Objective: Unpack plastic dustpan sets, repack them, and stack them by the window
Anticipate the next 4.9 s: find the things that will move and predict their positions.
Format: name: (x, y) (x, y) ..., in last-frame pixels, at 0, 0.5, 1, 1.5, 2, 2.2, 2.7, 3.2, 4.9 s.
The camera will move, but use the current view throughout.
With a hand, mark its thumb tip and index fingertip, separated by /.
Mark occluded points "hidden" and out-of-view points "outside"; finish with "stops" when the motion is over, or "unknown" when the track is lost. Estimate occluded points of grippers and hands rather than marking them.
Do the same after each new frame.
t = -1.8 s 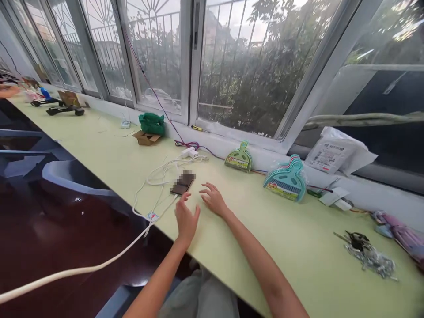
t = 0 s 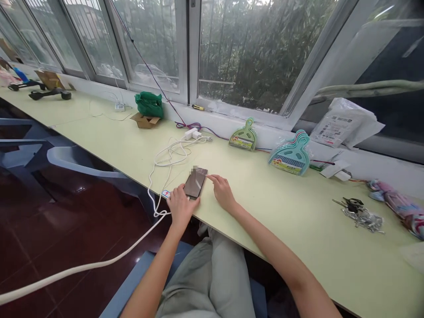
smartphone: (195, 182) (195, 210) (198, 210) (202, 205) (203, 205) (203, 205) (203, 204) (203, 203) hidden
left hand: (196, 197)/(185, 186) (194, 227)/(180, 203) (195, 228)/(180, 208) (201, 220)/(186, 206) stops
right hand: (219, 187)/(206, 176) (228, 194)/(214, 188) (224, 197)/(209, 191) (226, 191)/(215, 186) (225, 195)/(211, 194) (227, 194)/(213, 194) (224, 194)/(212, 190) (222, 196)/(209, 192) (278, 174)/(286, 161)

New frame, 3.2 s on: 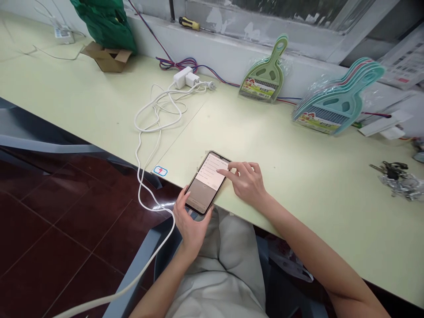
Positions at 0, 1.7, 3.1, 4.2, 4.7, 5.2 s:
smartphone: (208, 182) hidden (178, 132) stops
light blue dustpan: (331, 106) (331, 106) (313, 125) hidden (262, 115) (263, 115)
small blue hand brush: hidden (361, 96) (309, 124) hidden (262, 112) (262, 111)
colorful label card: (318, 123) (318, 123) (297, 141) hidden (262, 128) (261, 128)
clear plastic bag: hidden (358, 100) (307, 128) hidden (263, 118) (264, 117)
right hand: (235, 174)/(217, 169) (317, 137)/(337, 116) (333, 130)/(335, 135) (312, 130)/(333, 111) (318, 115)/(346, 98) (318, 117)/(319, 111)

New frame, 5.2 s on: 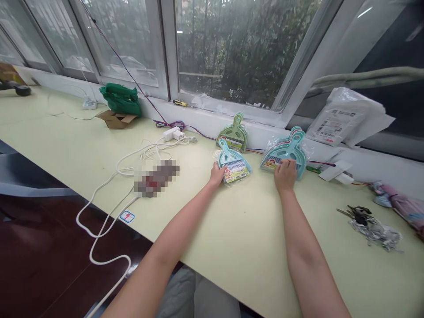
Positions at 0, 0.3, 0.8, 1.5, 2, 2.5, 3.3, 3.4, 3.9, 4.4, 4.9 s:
light blue dustpan: (233, 163) (230, 163) (232, 163) (233, 162) (235, 163) (234, 164) (233, 164) (234, 166) (232, 164) (233, 165) (239, 170)
small blue hand brush: (232, 161) (230, 161) (231, 161) (233, 159) (234, 160) (233, 161) (232, 162) (233, 164) (231, 162) (233, 163) (238, 167)
colorful label card: (236, 174) (235, 173) (235, 173) (236, 173) (238, 173) (238, 173) (237, 173) (237, 175) (234, 175) (237, 175) (244, 181)
clear plastic bag: (234, 165) (231, 165) (232, 165) (234, 164) (236, 165) (235, 166) (234, 166) (235, 168) (232, 167) (234, 168) (240, 172)
right hand: (279, 166)/(279, 161) (271, 174)/(272, 168) (279, 167)/(275, 153) (283, 168)/(280, 155) (274, 164)/(277, 149) (274, 162)/(276, 150) (246, 159)/(242, 152) (227, 148)/(222, 139) (240, 121)/(244, 120) (241, 142)/(239, 127) (246, 150)/(244, 144)

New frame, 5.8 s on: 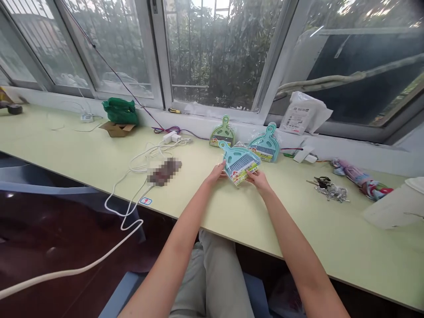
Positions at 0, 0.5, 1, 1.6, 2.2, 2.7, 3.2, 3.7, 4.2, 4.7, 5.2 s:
light blue dustpan: (239, 163) (232, 165) (229, 174) (256, 162) (234, 162) (236, 167) (241, 172) (235, 165) (227, 172) stops
small blue hand brush: (237, 160) (231, 164) (229, 174) (254, 159) (232, 160) (233, 167) (239, 170) (263, 167) (262, 184) stops
colorful label card: (245, 172) (242, 172) (244, 178) (266, 168) (247, 169) (306, 173) (307, 173) (307, 173) (311, 175) (295, 169) (307, 176)
clear plastic bag: (240, 164) (232, 166) (225, 173) (180, 140) (189, 150) stops
left hand: (226, 159)/(230, 166) (217, 153)/(219, 159) (219, 163)/(214, 167) (177, 148)/(178, 145) (230, 161)/(226, 161) (231, 162)/(226, 163) (239, 169)/(237, 166) (223, 158)/(225, 164) (203, 159)/(204, 160) (207, 160)/(208, 162) (212, 160)/(211, 164)
right hand: (244, 171)/(246, 170) (243, 170)/(248, 167) (241, 176)/(243, 170) (260, 167)/(268, 169) (247, 165)/(249, 169) (290, 172)/(288, 171) (250, 166)/(249, 162) (269, 157)/(260, 160) (291, 174)/(290, 167) (306, 176)/(300, 176) (318, 179)/(320, 178)

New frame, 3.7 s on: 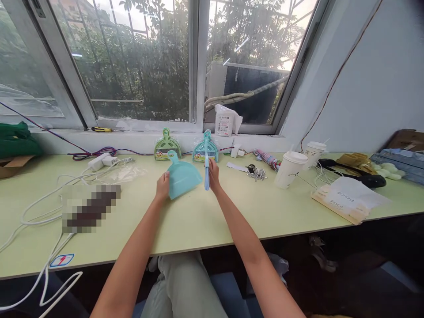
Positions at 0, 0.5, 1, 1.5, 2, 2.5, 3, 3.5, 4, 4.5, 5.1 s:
light blue dustpan: (183, 177) (177, 185) (177, 185) (177, 185) (185, 188) (190, 185) (208, 190) (206, 187) (206, 187) (200, 182) (180, 174)
small blue hand brush: (207, 171) (213, 186) (213, 186) (213, 186) (220, 184) (222, 189) (211, 188) (208, 185) (207, 185) (202, 183) (181, 174)
colorful label card: (237, 167) (241, 168) (232, 166) (241, 169) (239, 171) (239, 171) (239, 171) (239, 171) (239, 171) (239, 171) (217, 177)
left hand: (169, 173)/(173, 178) (149, 179)/(150, 180) (154, 179)/(156, 180) (159, 177)/(160, 182) (170, 183)/(169, 187) (176, 185)/(176, 190) (193, 190)/(195, 184) (191, 188)/(196, 183) (189, 190)/(198, 189) (200, 184)/(195, 176) (178, 174)/(173, 172)
right hand: (208, 162)/(202, 166) (231, 171)/(229, 165) (241, 169)/(238, 170) (248, 169)/(249, 168) (205, 183)/(207, 182) (216, 182)/(217, 175) (203, 186)/(200, 179) (203, 186)/(199, 177) (204, 188)/(197, 179) (199, 175)/(200, 171) (229, 176)/(223, 175)

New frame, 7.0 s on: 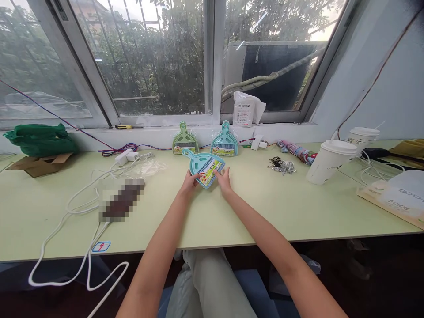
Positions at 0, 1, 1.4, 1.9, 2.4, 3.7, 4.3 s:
light blue dustpan: (205, 167) (213, 167) (218, 170) (214, 175) (213, 174) (209, 163) (216, 159)
small blue hand brush: (203, 164) (211, 165) (216, 168) (212, 174) (211, 173) (207, 160) (214, 156)
colorful label card: (211, 173) (219, 171) (224, 171) (221, 176) (220, 177) (215, 170) (222, 166)
clear plastic bag: (153, 167) (186, 175) (192, 171) (179, 175) (174, 179) (195, 146) (208, 155)
left hand: (203, 175)/(198, 168) (186, 179)/(179, 179) (197, 175)/(194, 170) (188, 178)/(188, 174) (182, 180)/(186, 176) (199, 165)/(196, 161) (210, 168)/(210, 164)
right hand: (212, 171)/(217, 165) (220, 171)/(223, 167) (226, 172)/(228, 169) (222, 175)/(223, 171) (221, 175)/(222, 172) (215, 170)/(216, 169) (221, 166)/(222, 165)

